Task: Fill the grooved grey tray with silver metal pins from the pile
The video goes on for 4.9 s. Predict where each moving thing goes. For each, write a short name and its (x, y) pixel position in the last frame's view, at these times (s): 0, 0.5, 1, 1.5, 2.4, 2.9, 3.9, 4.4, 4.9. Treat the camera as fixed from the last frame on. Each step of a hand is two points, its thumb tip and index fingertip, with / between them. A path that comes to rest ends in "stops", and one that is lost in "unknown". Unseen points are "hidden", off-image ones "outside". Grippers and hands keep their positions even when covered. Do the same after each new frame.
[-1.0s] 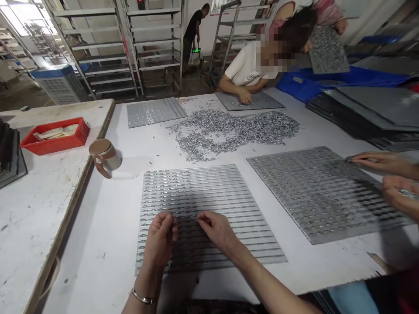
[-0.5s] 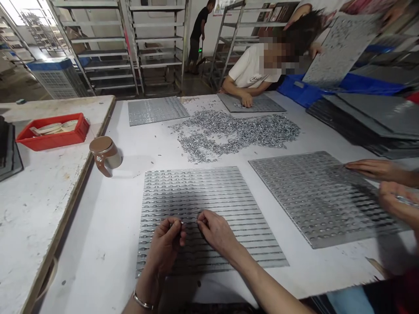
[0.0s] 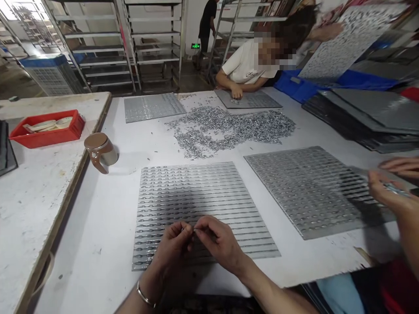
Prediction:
handful of silver metal pins: (186, 238) (170, 229) (187, 236) (185, 235) (168, 230) (171, 228) (185, 235) (171, 227) (179, 234)
left hand: (192, 226)/(192, 234) (171, 212)/(171, 216) (191, 227)/(189, 229) (188, 223)/(189, 224) (172, 214)/(170, 217) (174, 215)/(172, 215) (191, 226)/(190, 231) (170, 214)/(172, 212) (184, 222)/(185, 221)
right hand: (198, 229)/(196, 231) (197, 221)/(196, 226) (199, 228)/(197, 230) (207, 219)/(205, 224) (208, 235)/(206, 241) (202, 229)/(199, 233) (198, 230)/(194, 228) (203, 229)/(199, 231) (203, 229)/(202, 234)

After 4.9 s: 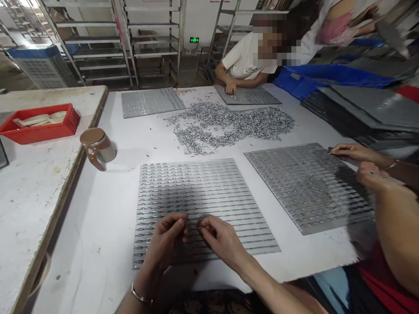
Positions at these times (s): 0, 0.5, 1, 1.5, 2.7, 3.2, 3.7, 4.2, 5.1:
handful of silver metal pins: (181, 232) (196, 241) (170, 226) (176, 227) (173, 233) (198, 244) (195, 240) (173, 233) (179, 234)
left hand: (185, 220)/(186, 219) (201, 233)/(198, 241) (171, 211)/(169, 211) (179, 214)/(180, 213) (177, 212)/(175, 221) (203, 235)/(199, 238) (199, 229)/(195, 237) (175, 212)/(175, 220) (185, 220)/(184, 220)
right hand: (204, 226)/(203, 231) (205, 239)/(202, 239) (208, 229)/(203, 228) (203, 233)/(200, 234) (203, 240)/(200, 244) (210, 239)/(206, 235) (204, 232)/(203, 234) (211, 252)/(205, 254) (206, 247)/(203, 252)

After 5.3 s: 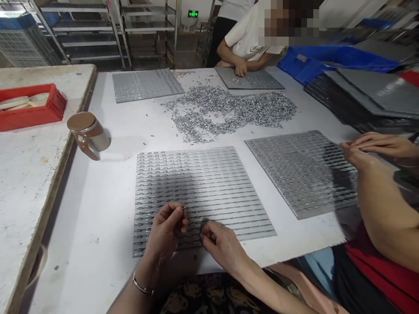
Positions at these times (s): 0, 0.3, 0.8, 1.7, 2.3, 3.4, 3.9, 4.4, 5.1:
handful of silver metal pins: (179, 222) (194, 232) (172, 220) (176, 214) (154, 188) (184, 140) (159, 174) (164, 162) (180, 160)
left hand: (184, 208)/(183, 209) (200, 221)/(198, 223) (177, 205)/(174, 206) (174, 202)/(173, 198) (155, 173)/(155, 175) (189, 131)/(188, 129) (164, 162)/(165, 158) (168, 150)/(166, 151) (190, 149)/(185, 152)
right hand: (206, 234)/(203, 238) (214, 229)/(211, 229) (210, 233)/(204, 233) (222, 185)/(222, 190) (185, 131)/(187, 127) (187, 137)/(185, 139) (200, 152)/(201, 157) (189, 152)/(188, 153) (189, 146)/(186, 152)

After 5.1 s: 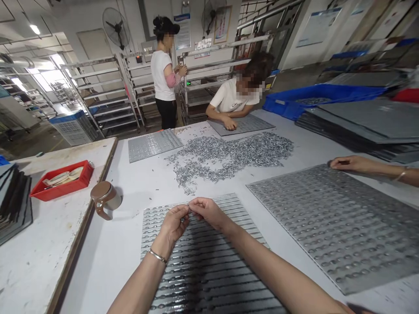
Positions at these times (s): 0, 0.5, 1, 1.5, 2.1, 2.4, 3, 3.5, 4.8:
handful of silver metal pins: (183, 219) (179, 212) (179, 220) (189, 227) (191, 237) (190, 235) (183, 229) (185, 233) (185, 228)
left hand: (190, 207)/(187, 209) (183, 204)/(182, 202) (182, 206)/(184, 209) (188, 205)/(193, 219) (199, 226)/(195, 230) (196, 222)/(193, 226) (181, 210)/(189, 216) (188, 218)/(191, 222) (182, 209)/(189, 220)
right hand: (189, 204)/(189, 208) (196, 205)/(199, 209) (191, 204)/(189, 203) (280, 209)/(289, 227) (199, 226)/(198, 226) (196, 218)/(199, 221) (193, 211)/(190, 209) (205, 214)/(204, 217) (191, 220)/(186, 222)

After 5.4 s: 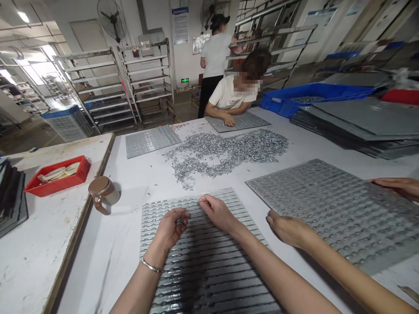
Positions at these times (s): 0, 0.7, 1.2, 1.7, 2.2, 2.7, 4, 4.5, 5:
handful of silver metal pins: (179, 222) (184, 225) (188, 230) (188, 235) (188, 234) (182, 229) (188, 232) (171, 227) (176, 232)
left hand: (184, 211)/(185, 211) (181, 207)/(188, 215) (187, 209)/(194, 225) (186, 209)/(194, 226) (186, 209)/(192, 226) (189, 216)/(187, 219) (197, 220)/(193, 224) (173, 218)/(172, 218) (181, 217)/(180, 223)
right hand: (201, 203)/(199, 209) (192, 216)/(189, 220) (196, 226)/(192, 230) unknown

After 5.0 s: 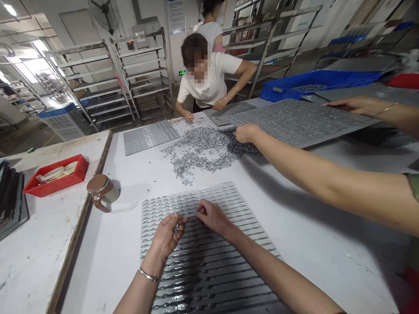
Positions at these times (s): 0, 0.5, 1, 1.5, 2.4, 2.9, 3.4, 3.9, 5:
handful of silver metal pins: (176, 228) (189, 237) (181, 231) (174, 232) (179, 232) (188, 233) (197, 245) (197, 262) (195, 255)
left hand: (180, 213)/(180, 218) (195, 218)/(195, 227) (183, 220)/(184, 218) (179, 215)/(179, 218) (185, 219)/(183, 218) (186, 215)/(194, 222) (196, 224)/(203, 242) (205, 245)/(201, 256) (201, 241)/(197, 246)
right hand: (198, 213)/(197, 212) (199, 224)/(198, 228) (207, 208)/(204, 209) (201, 218)/(198, 220) (205, 220)/(204, 225) (197, 226)/(194, 228) (206, 249)/(203, 250) (208, 250)/(208, 255) (202, 243)/(203, 247)

